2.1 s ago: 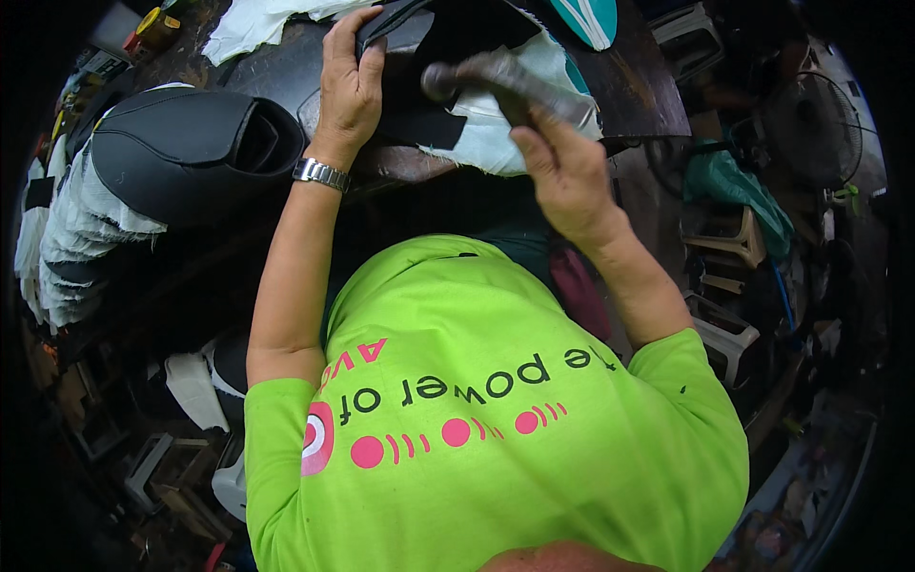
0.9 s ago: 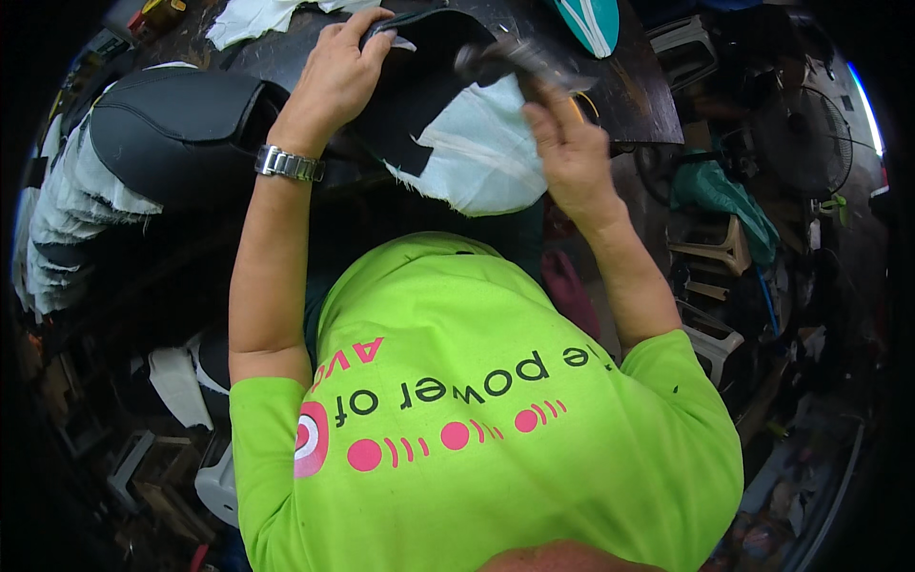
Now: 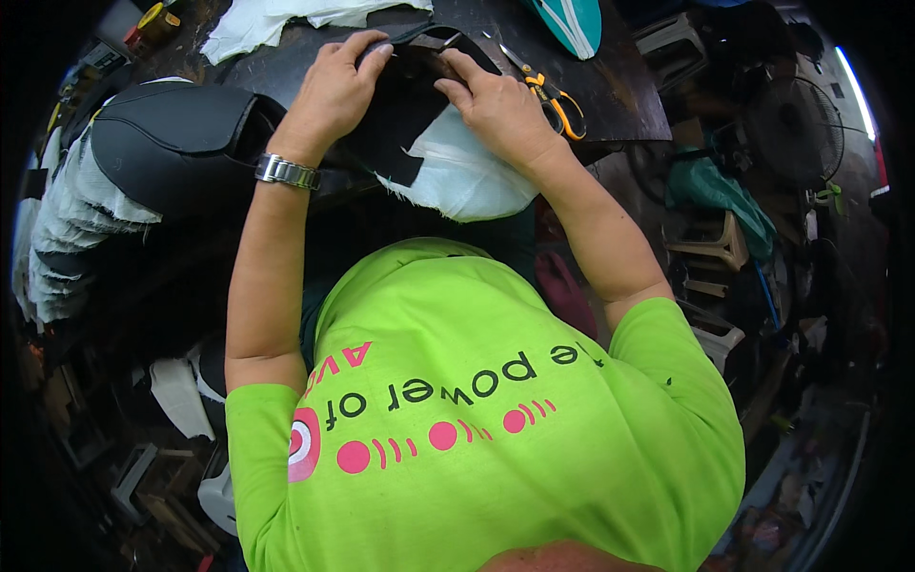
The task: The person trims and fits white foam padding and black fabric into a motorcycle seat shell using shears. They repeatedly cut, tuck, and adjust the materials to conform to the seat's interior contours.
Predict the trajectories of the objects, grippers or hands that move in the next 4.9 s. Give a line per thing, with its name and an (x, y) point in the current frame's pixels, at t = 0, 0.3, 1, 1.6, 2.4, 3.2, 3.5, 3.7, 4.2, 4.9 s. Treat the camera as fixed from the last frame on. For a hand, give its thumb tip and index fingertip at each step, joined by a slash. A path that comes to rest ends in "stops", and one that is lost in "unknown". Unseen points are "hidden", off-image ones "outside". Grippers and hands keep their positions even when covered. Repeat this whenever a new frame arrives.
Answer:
hammer with wooden handle: (437, 57) (514, 71) (612, 88) (617, 91) (627, 98) (418, 60) (421, 57) (442, 62) (629, 77) (612, 98)
black shoe upper with white lining: (422, 117) (423, 98) (420, 80) (419, 88) (494, 36) (434, 120) (432, 118) (430, 124) (438, 39) (421, 130)
left hand: (381, 49)/(377, 34) (358, 17)/(353, 0) (470, 211)/(498, 190) (397, 224)/(406, 208) outside (350, 69)/(362, 22) (351, 67)/(363, 26) (346, 64)/(362, 17) outside (374, 179)/(382, 165)
right hand: (438, 86)/(449, 65) (518, 98)/(518, 75) (595, 94)/(610, 71) (469, 163)/(474, 130) (630, 64)/(643, 21) (451, 111)/(427, 64) (443, 102)/(424, 57) (457, 90)/(443, 38) (623, 90)/(638, 67) (461, 244)/(485, 200)

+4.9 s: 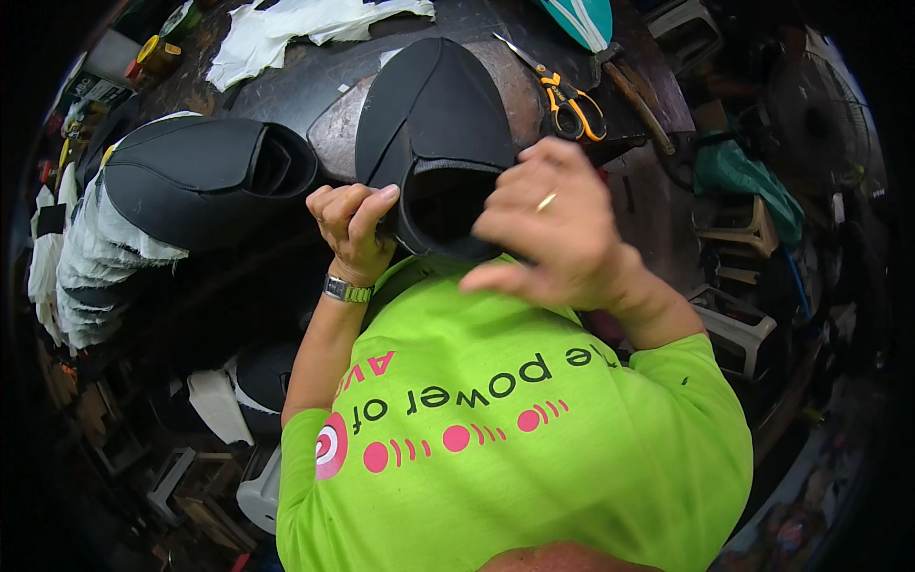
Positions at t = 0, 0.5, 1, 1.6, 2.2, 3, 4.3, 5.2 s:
black shoe upper with white lining: (436, 143) (365, 114) (241, 166) (249, 364) (285, 383) hidden hidden hidden
stack of black shoe uppers: (260, 380) (260, 380) (260, 380) (260, 380) (260, 380) (512, 151) (624, 1) (624, 1)
black shoe upper with teal lining: (579, 17) (579, 17) (579, 17) (579, 17) (579, 17) (579, 17) outside (421, 84)
left hand: (393, 196)/(397, 187) (266, 250)/(279, 178) (203, 203)/(187, 189) (235, 413)/(227, 391) (282, 408)/(284, 404) (187, 358)/(141, 331) (475, 132)/(500, 98) (393, 211)/(369, 174)
right hand: (480, 265)/(501, 219) (448, 222)/(432, 187) (369, 168)/(340, 158) (335, 390)/(321, 397) (348, 413)/(326, 400) (680, 173)/(628, 101) (519, 55)/(530, 14) (511, 121)/(478, 110)

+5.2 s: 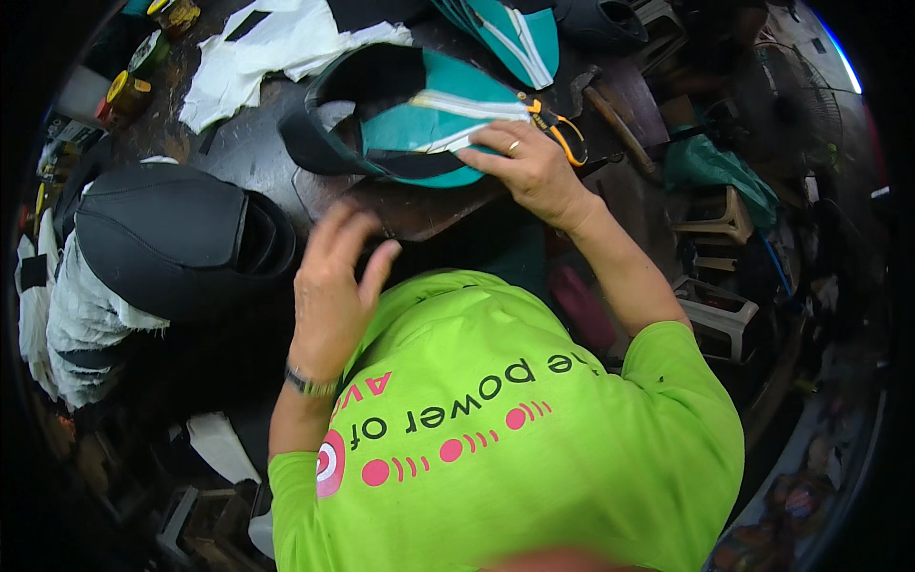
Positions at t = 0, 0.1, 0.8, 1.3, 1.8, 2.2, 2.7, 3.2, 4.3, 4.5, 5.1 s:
black shoe upper with teal lining: (407, 117) (408, 124) (412, 150) (420, 154) (423, 157) (425, 160) (423, 160) (426, 163) (421, 156) (408, 143) (428, 177)
orange and black shears: (540, 114) (540, 114) (540, 114) (540, 114) (536, 109) (539, 114) (547, 232) (552, 218) (540, 208) (579, 130) (480, 83)
left hand: (388, 250)/(362, 214) (414, 297)/(405, 272) (450, 144)/(455, 137) (456, 155)/(454, 144) (449, 180)/(462, 165) (452, 174)/(460, 161) (473, 157)/(475, 149) (486, 153)/(480, 145) (511, 277)/(530, 263) (445, 216)/(463, 190) (411, 220)/(429, 194)
right hand: (497, 151)/(466, 142) (505, 150)/(474, 148) (477, 176)/(499, 97) (473, 182)/(488, 105) (566, 136)/(571, 115) (558, 141)/(565, 132) (553, 290)/(586, 254) (556, 269)/(587, 237) (548, 243)/(565, 237) (560, 189)/(568, 165) (475, 140)/(482, 107)

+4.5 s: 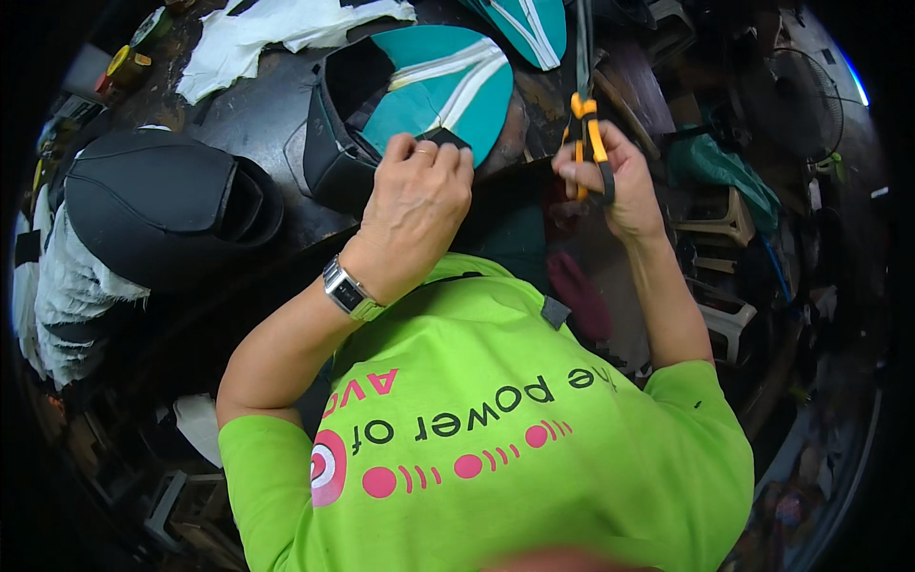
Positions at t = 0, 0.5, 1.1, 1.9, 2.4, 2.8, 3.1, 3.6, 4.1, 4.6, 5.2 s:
black shoe upper with teal lining: (405, 114) (425, 152) (407, 169) (390, 163) (396, 161) (396, 166) (397, 161) (400, 156) (404, 158) (398, 161) (397, 148)
orange and black shears: (583, 109) (482, 58) (506, 65) (540, 90) (500, 90) (479, 85) (516, 74) (568, 210) (572, 203) (567, 203) (565, 218)
left hand: (439, 190)/(460, 165) (402, 190)/(423, 164) (449, 128)/(462, 116) (463, 150)/(444, 127) (469, 161)/(456, 122) (466, 167)/(462, 128) (461, 157)/(457, 135) (447, 153)/(444, 138) (469, 178)/(460, 145) (466, 176)/(460, 150) (457, 199)/(464, 189)
right hand: (562, 167)/(570, 144) (475, 115)/(483, 83) (479, 125)/(490, 92) (482, 137)/(509, 111) (506, 134)/(512, 105) (461, 152)/(474, 123) (493, 154)/(504, 117) (603, 238)/(574, 236) (608, 209)/(600, 247) (612, 209)/(593, 250) (600, 234)/(585, 254)

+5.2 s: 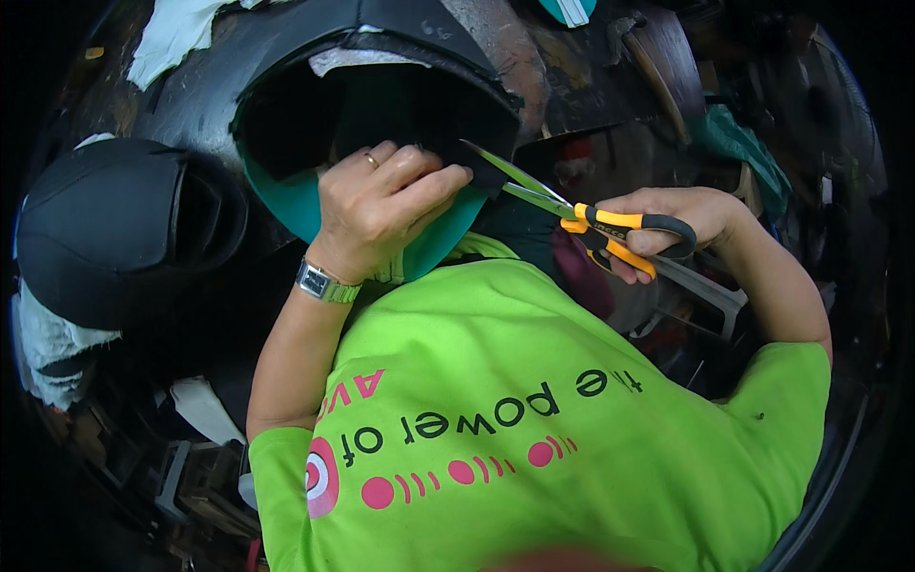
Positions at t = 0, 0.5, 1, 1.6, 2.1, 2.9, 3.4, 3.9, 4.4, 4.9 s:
black shoe upper with teal lining: (375, 126) (369, 129) (368, 132) (365, 125) (364, 120) (366, 122) (369, 122) (368, 129) (368, 139) (361, 143)
orange and black shears: (578, 216) (575, 222) (592, 224) (579, 226) (569, 222) (555, 215) (553, 220) (565, 190) (507, 123) (494, 87)
left hand: (449, 185)/(457, 175) (456, 186)/(459, 156) (450, 181)/(454, 161) (443, 199)/(455, 179) (446, 206)/(456, 181) (444, 203)/(455, 186) (443, 202)/(454, 186) (447, 297)/(444, 283) (354, 191)/(352, 162) (409, 259)/(425, 246)
right hand: (617, 247)/(594, 254) (622, 252)/(586, 257) (639, 260)/(592, 251) (624, 257)/(585, 259) (613, 253)/(578, 257) (594, 253)/(601, 243) (591, 252)/(594, 249) (591, 244)/(591, 208) (469, 187)/(498, 150) (465, 161)/(492, 124)

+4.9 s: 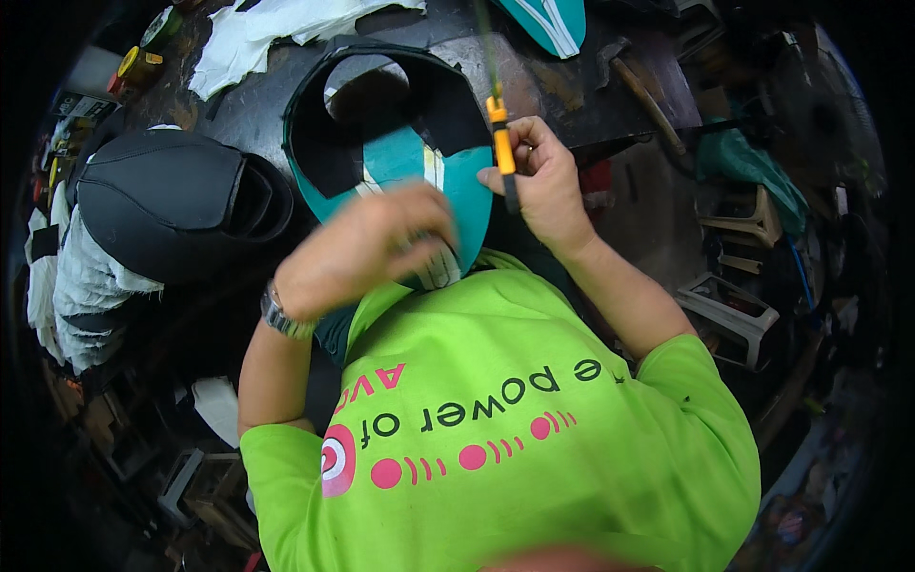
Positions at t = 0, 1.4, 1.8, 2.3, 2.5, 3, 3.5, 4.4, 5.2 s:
black shoe upper with teal lining: (389, 154) (430, 157) (432, 149) (434, 147) (434, 148) (421, 151) (432, 111) (422, 127) (419, 128)
orange and black shears: (496, 112) (553, 89) (554, 151) (544, 148) (543, 151) (574, 166) (517, 193) (527, 231) (513, 217)
left hand: (425, 250)/(438, 238) (428, 101)/(438, 93) (440, 96)/(445, 89) (447, 89)/(448, 80) (447, 89)/(450, 79) (411, 242)/(432, 196) (406, 197)/(410, 163) (400, 173)/(388, 154) (394, 160)/(393, 145)
right hand: (475, 174)/(497, 143) (561, 134)/(575, 113) (589, 190)/(596, 161) (577, 187)/(588, 161) (574, 188)/(587, 165) (593, 214)/(612, 197) (523, 227)/(530, 228) (544, 250)/(551, 263) (545, 224)/(546, 260)

